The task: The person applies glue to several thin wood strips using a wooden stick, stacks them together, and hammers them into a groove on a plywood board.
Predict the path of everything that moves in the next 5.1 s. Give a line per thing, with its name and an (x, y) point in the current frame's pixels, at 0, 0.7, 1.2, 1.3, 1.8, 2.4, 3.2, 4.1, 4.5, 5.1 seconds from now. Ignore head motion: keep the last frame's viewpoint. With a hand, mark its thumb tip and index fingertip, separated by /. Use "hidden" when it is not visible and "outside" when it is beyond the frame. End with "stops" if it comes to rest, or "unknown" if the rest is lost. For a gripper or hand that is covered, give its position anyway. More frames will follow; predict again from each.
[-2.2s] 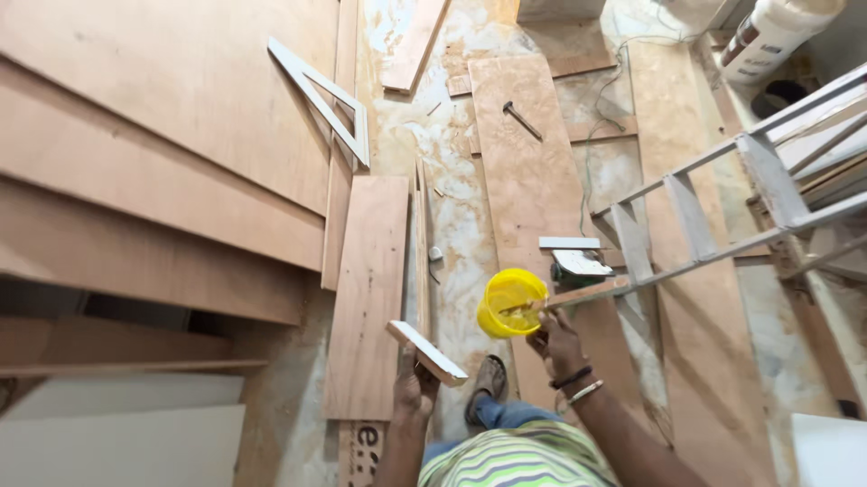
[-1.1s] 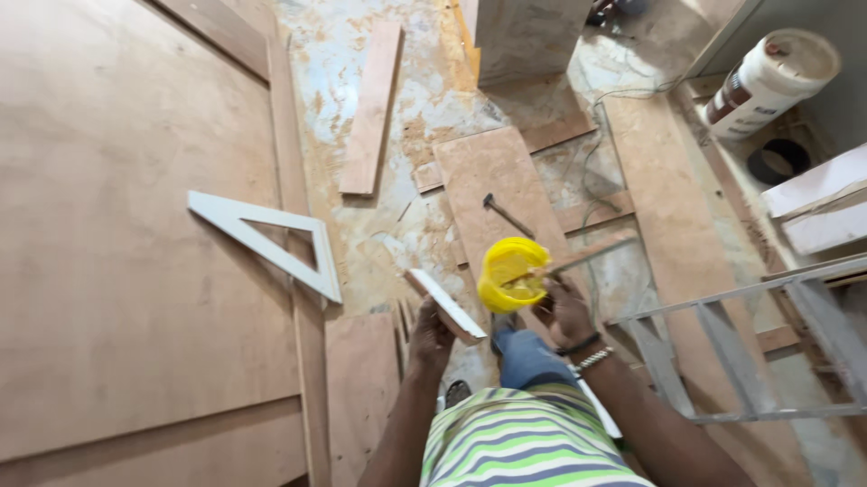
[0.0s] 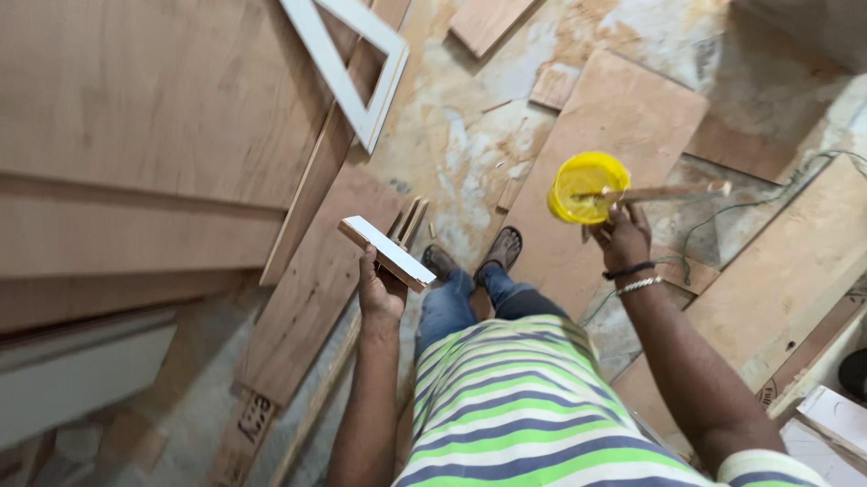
yellow glue bucket with stick: (588, 189) (497, 170) (475, 144) (472, 138) (464, 128) stops
short glued plywood strip: (387, 253) (357, 254) (412, 224) (413, 219) (406, 205) (411, 193) (424, 193) (415, 186) (420, 181) (425, 190)
left hand: (368, 246)/(383, 238) (368, 267)/(344, 254) (415, 231)/(400, 221) (418, 227)/(403, 216) (410, 212)/(403, 208) (413, 202)/(408, 195) (420, 200)/(419, 200) (406, 194)/(404, 187) (417, 197)/(403, 190) (421, 203)/(412, 196)
right hand: (615, 205)/(617, 191) (515, 173)/(511, 161) (483, 142)/(481, 136) (481, 136)/(477, 131) (493, 146)/(495, 145) (423, 182)/(414, 176) (438, 170)/(440, 174) (414, 170)/(420, 179) (429, 167)/(432, 162) (433, 174)/(431, 169)

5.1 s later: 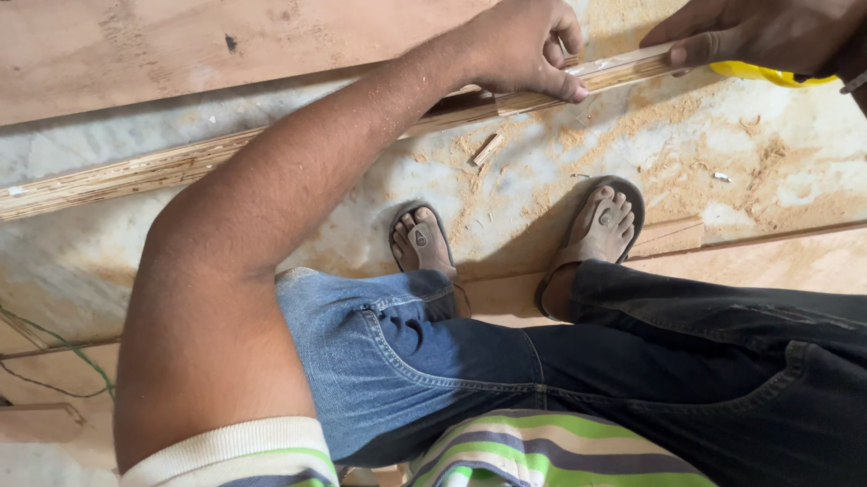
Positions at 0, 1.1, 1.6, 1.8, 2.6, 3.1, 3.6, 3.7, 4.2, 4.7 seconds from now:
short glued plywood strip: (603, 74) (688, 66) (701, 92) (709, 95) (715, 103) (710, 62) (702, 63) (700, 63) (696, 64) (698, 84)
left hand: (575, 101)/(565, 51) (591, 116)/(568, 45) (587, 125)/(560, 74) (585, 127)/(553, 76) (560, 141)/(552, 58) (554, 130)/(549, 65) (563, 123)/(552, 61) (568, 127)/(549, 66) (576, 98)/(581, 60) (578, 127)/(595, 53)
right hand: (670, 62)/(658, 41) (750, 46)/(732, 45) (781, 89)/(758, 72) (783, 94)/(755, 83) (795, 69)/(764, 81) (769, 22)/(749, 37) (809, 16)/(773, 46) (805, 21)/(770, 47) (797, 49)/(761, 69) (766, 63)/(739, 77)

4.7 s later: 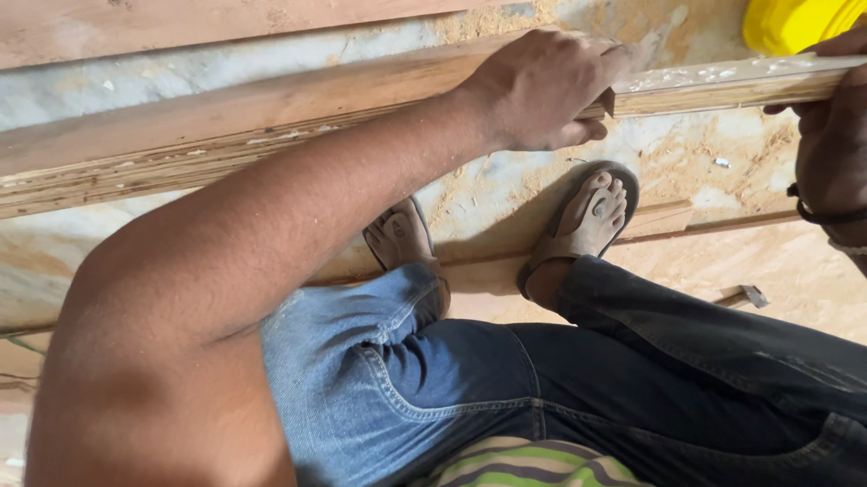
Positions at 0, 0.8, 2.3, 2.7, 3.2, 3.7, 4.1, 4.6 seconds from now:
short glued plywood strip: (738, 85) (744, 75) (726, 108) (739, 110) (718, 87) (729, 76) (735, 67) (731, 101)
left hand: (597, 141)/(633, 48) (596, 136)/(640, 66) (568, 92)/(569, 17) (572, 101)/(548, 54) (544, 81)/(565, 29) (521, 71)/(557, 33) (558, 78)/(557, 26) (501, 154)/(558, 86)
right hand: (829, 79)/(787, 81) (815, 77)/(788, 71) (789, 105)/(768, 90) (807, 85)/(765, 81) (805, 59)/(760, 57) (817, 48)/(794, 46) (831, 57)/(820, 39) (797, 129)/(794, 94)

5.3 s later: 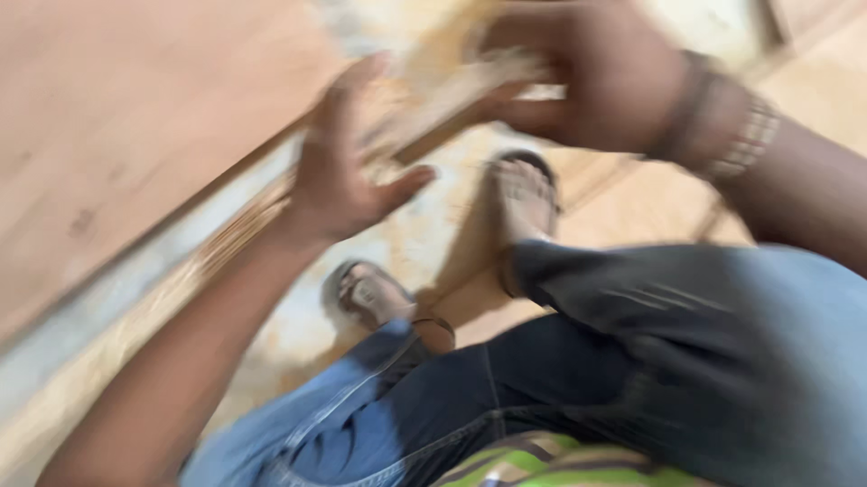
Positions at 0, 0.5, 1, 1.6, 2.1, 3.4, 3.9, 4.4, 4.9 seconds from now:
short glued plywood strip: (454, 108) (562, 47) (360, 50) (288, 205) (250, 221) (360, 189) (377, 165) (369, 191) (337, 213)
hammer with wooden handle: (710, 194) (710, 194) (709, 190) (708, 184) outside hidden (730, 164) (649, 50) (686, 182)
left hand: (437, 178)/(388, 70) (434, 39)/(451, 33) (308, 20)/(381, 37) (387, 75)/(446, 66) (405, 113)/(447, 79) (460, 94)/(453, 93) (467, 82)/(460, 69) (473, 87)/(457, 95) (467, 88)/(446, 107)
right hand: (499, 108)/(498, 63) (778, 161)/(776, 133) (680, 186)/(690, 192) (698, 138)/(694, 154) (710, 135)/(711, 150) (677, 122)/(673, 123) (672, 129)/(664, 125) (671, 123)/(667, 112) (655, 126)/(654, 108)

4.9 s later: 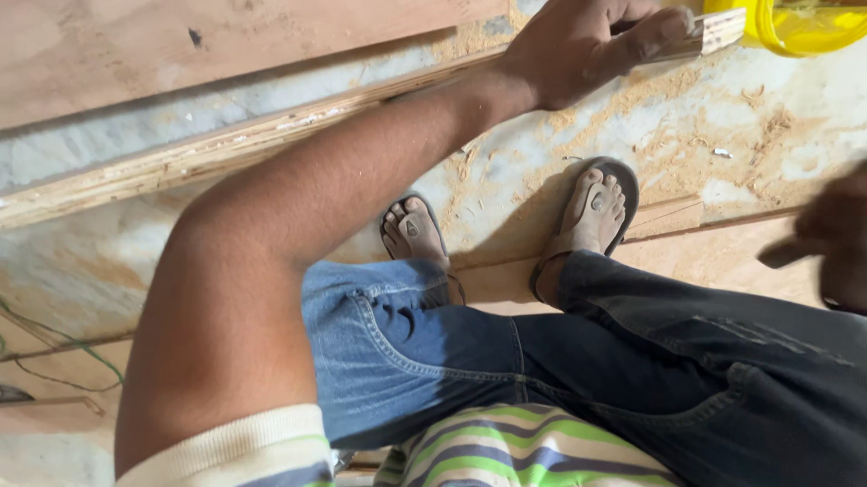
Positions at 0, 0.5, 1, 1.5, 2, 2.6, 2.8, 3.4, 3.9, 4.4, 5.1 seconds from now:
short glued plywood strip: (684, 37) (672, 43) (664, 44) (515, 71) stops
hammer with wooden handle: (793, 250) (818, 252) (796, 96) (795, 267) (816, 267) (807, 94) (816, 232) (832, 88) (806, 119) (746, 94) (785, 61)
left hand: (675, 48)/(614, 70) (659, 58)/(614, 73) (672, 42)/(610, 63) (501, 79)/outside (475, 105)/(471, 56) (475, 114)/(465, 55) (475, 114)/(467, 60) (469, 122)/(473, 42) (471, 123)/(479, 36) (474, 127)/(478, 37) (471, 129)/(483, 48)
right hand: (789, 185)/(793, 169) (792, 186)/(795, 168) (767, 196)/(764, 178) (776, 198)/(782, 182) (762, 206)/(777, 195) (802, 231)/(824, 225) (827, 252)/(866, 228) (763, 163)/(763, 157) (705, 165)/(704, 167) (721, 162)/(710, 159) (730, 134)/(709, 163)

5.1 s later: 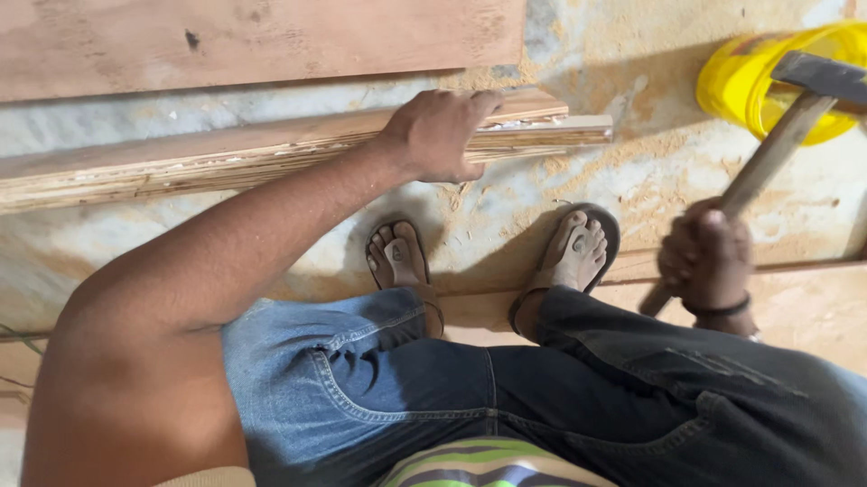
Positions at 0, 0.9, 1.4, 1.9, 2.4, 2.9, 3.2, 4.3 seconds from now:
hammer with wooden handle: (769, 156) (720, 176) (631, 181) (739, 181) (615, 178) (666, 165) (597, 184) (670, 186)
left hand: (470, 170)/(491, 94) (473, 171)/(488, 102) (473, 163)/(487, 95) (471, 166)/(485, 98) (468, 164)/(486, 95) (474, 171)/(490, 99) (472, 164)/(487, 91) (496, 163)/(510, 77)
right hand: (714, 212)/(691, 236) (685, 215)/(669, 222) (616, 232)/(605, 246) (705, 212)/(684, 225) (605, 229)/(605, 247) (640, 205)/(630, 236) (601, 218)/(593, 235) (657, 234)/(657, 215)

